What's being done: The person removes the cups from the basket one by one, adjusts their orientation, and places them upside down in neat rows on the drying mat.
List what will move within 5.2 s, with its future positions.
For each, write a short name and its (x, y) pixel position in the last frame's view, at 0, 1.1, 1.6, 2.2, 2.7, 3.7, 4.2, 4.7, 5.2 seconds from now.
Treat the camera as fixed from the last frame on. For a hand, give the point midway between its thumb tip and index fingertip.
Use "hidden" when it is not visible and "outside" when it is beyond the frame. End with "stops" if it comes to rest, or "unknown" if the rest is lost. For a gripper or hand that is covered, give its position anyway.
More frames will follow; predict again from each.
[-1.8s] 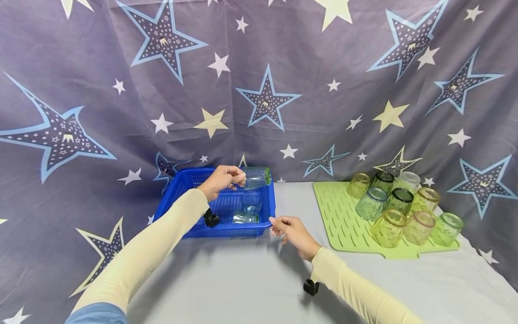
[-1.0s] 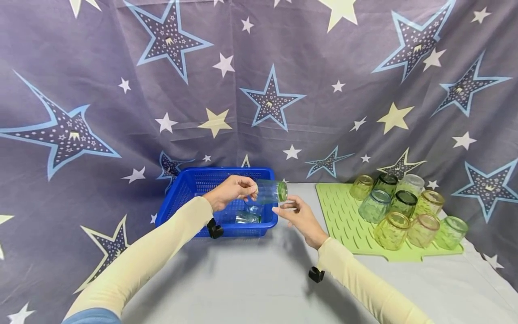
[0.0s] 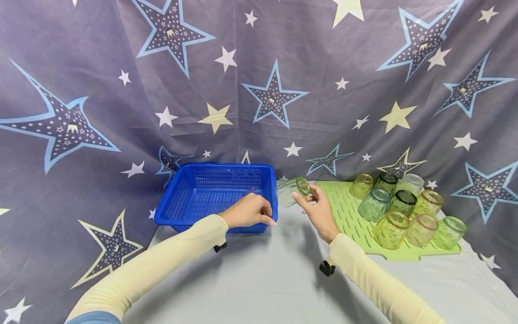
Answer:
green-tinted glass cup: (293, 191) (319, 186) (334, 185) (340, 187) stops
left hand: (267, 221) (262, 224) (262, 223) (262, 224) (262, 224) (262, 224) (262, 224) (263, 224) (256, 218)
right hand: (292, 188) (319, 183) (333, 180) (339, 180) (339, 181) (339, 180) (337, 175) (307, 188) (270, 211)

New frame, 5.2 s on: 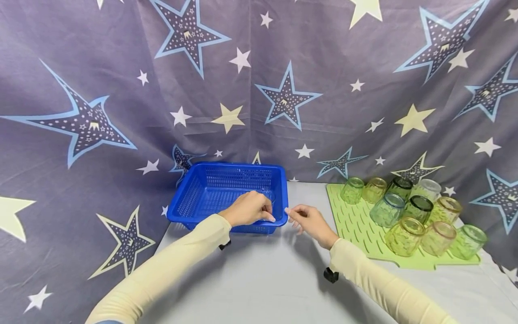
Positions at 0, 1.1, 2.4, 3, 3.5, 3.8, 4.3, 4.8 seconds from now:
clear bluish glass cup: (263, 196) (263, 196) (260, 193) (270, 189) (277, 195) (281, 200) (287, 196) (303, 193)
left hand: (266, 218) (249, 200) (248, 189) (252, 186) (257, 193) (260, 199) (264, 201) (276, 223)
right hand: (281, 212) (277, 217) (276, 217) (276, 217) (280, 206) (276, 201) (281, 197) (297, 194)

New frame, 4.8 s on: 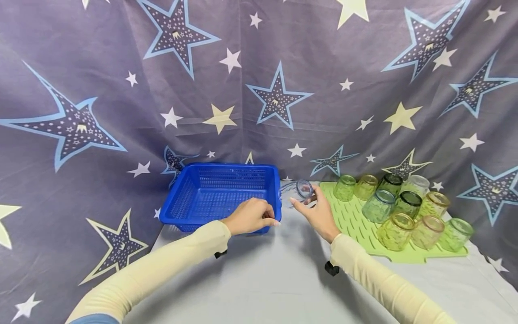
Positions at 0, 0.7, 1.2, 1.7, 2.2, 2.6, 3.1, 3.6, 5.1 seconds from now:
clear bluish glass cup: (296, 192) (327, 195) (343, 201) (349, 205) stops
left hand: (270, 222) (269, 224) (268, 225) (268, 225) (267, 225) (268, 225) (268, 224) (268, 215) (237, 209)
right hand: (291, 193) (321, 195) (339, 199) (344, 203) (345, 203) (345, 207) (348, 195) (325, 201) (270, 219)

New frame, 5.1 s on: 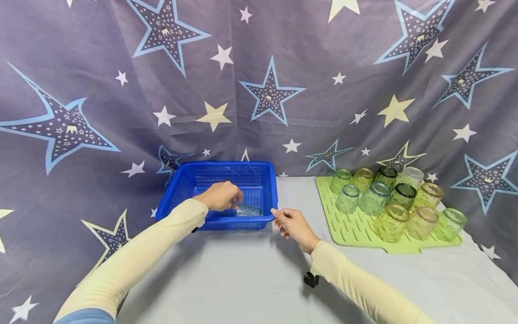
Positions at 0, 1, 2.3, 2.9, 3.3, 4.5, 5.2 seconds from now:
pale green glass cup: (249, 212) (249, 209) (249, 200) (257, 196) (262, 198) (285, 197) (304, 204)
left hand: (234, 207) (232, 203) (230, 196) (240, 198) (244, 200) (264, 219) (265, 219)
right hand: (266, 216) (265, 215) (265, 215) (267, 214) (271, 203) (287, 192) (302, 194)

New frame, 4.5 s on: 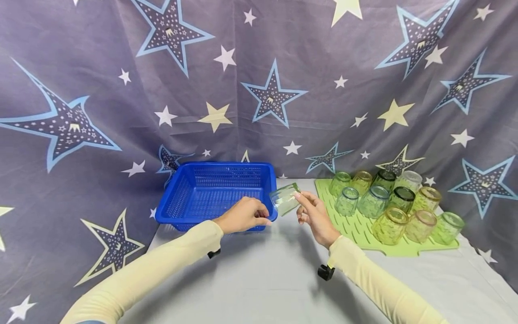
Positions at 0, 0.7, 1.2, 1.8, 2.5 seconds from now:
pale green glass cup: (286, 199) (305, 205) (318, 218) (336, 220) (353, 224)
right hand: (288, 194) (303, 196) (311, 205) (326, 209) (345, 212)

